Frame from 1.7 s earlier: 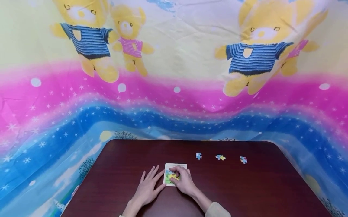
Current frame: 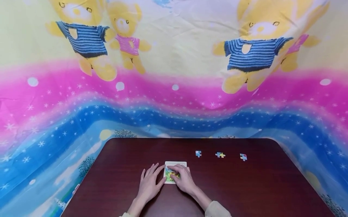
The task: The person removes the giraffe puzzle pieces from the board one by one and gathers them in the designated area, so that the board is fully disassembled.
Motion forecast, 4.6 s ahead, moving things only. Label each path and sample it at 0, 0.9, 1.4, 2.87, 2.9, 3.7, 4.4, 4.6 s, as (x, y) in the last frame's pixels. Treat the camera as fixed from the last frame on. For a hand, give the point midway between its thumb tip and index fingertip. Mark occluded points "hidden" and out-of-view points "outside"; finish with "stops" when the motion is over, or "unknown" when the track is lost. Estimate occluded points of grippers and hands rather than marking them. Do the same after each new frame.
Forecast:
blue and green puzzle piece: (169, 172) (170, 171) (169, 170) (169, 169) (169, 169) (196, 163) (199, 169) (199, 168)
right hand: (171, 172) (173, 171) (173, 172) (171, 170) (172, 170) (198, 164) (202, 170) (202, 169)

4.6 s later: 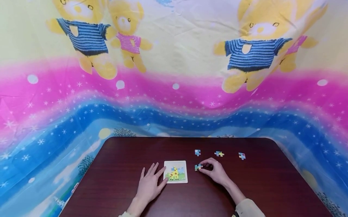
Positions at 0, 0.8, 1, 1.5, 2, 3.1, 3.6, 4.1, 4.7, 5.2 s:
right hand: (202, 168) (198, 167) (188, 169) (176, 173) (174, 175) (175, 173) (175, 172) (174, 172) (173, 172) (175, 169)

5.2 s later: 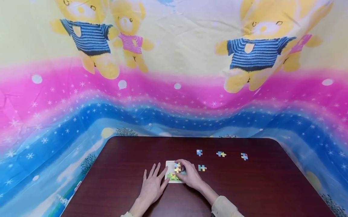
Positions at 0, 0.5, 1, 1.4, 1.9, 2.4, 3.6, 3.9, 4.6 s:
yellow giraffe puzzle piece: (178, 168) (175, 171) (174, 171) (175, 171) (177, 167) (192, 161) (225, 169) stops
right hand: (176, 169) (178, 169) (176, 170) (176, 172) (178, 169) (194, 163) (228, 172) (228, 172) (198, 169)

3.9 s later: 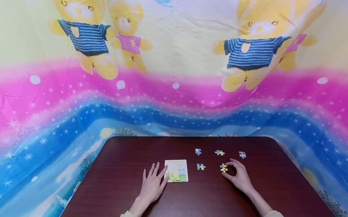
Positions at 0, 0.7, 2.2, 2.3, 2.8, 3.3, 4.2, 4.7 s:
right hand: (226, 170) (197, 167) (180, 176) (180, 176) (179, 175) (179, 175) (183, 174) (186, 169)

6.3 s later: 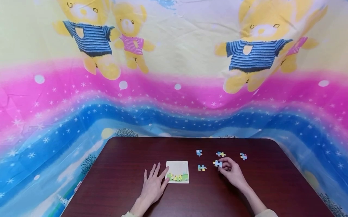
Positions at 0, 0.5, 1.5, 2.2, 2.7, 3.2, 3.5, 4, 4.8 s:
pale blue puzzle piece with yellow tab: (217, 164) (238, 167) (247, 172) stops
right hand: (221, 166) (241, 168) (251, 172) (211, 169) (177, 179) (173, 180) stops

